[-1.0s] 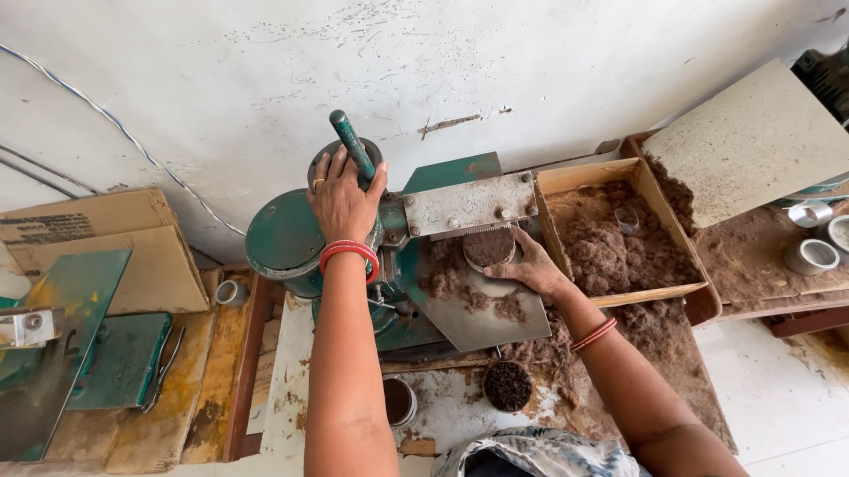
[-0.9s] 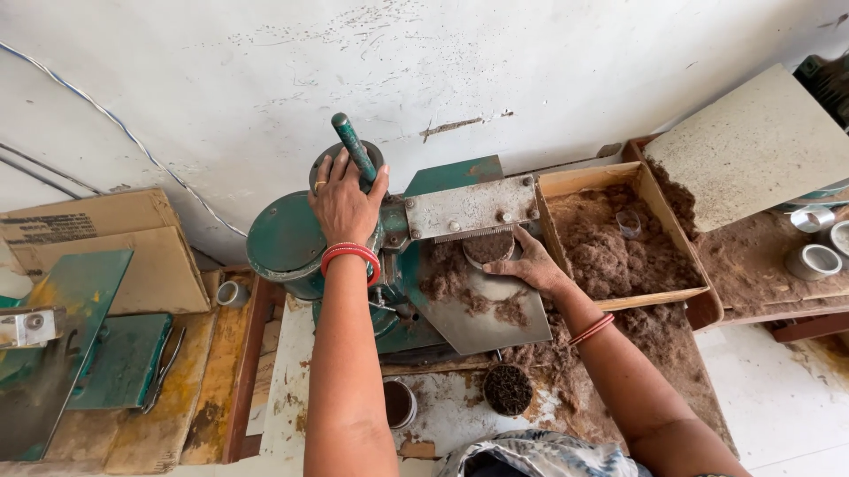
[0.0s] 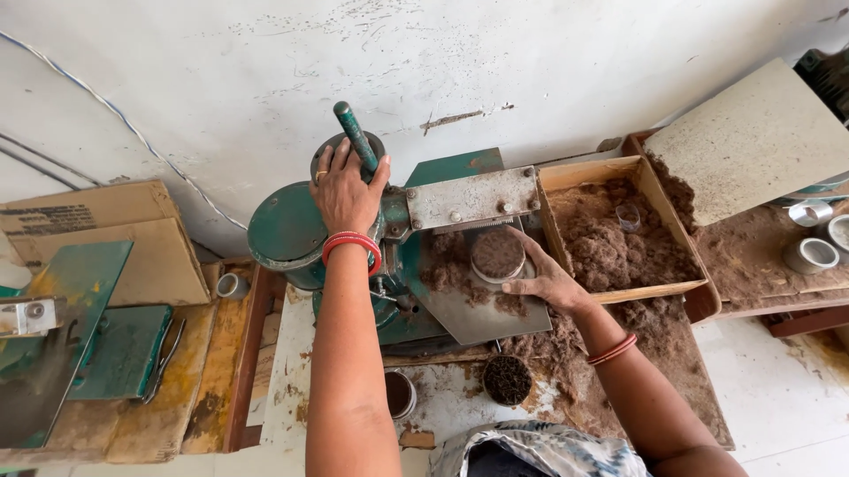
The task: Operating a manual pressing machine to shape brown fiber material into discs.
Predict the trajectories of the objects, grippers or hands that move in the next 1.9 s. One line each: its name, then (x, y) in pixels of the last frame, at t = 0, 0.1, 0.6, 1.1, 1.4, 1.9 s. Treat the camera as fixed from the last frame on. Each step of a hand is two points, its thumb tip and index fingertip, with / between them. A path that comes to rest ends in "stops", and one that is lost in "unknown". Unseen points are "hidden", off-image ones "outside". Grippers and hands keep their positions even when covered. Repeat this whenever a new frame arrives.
round metal mold filled with brown fiber: (497, 256) (494, 251) (487, 229) (500, 263) (493, 248) (489, 227)
right hand: (502, 288)/(507, 231) (493, 284)/(505, 227) (487, 239)/(492, 213) (504, 288)/(510, 235) (491, 276)/(505, 226) (487, 238)/(492, 215)

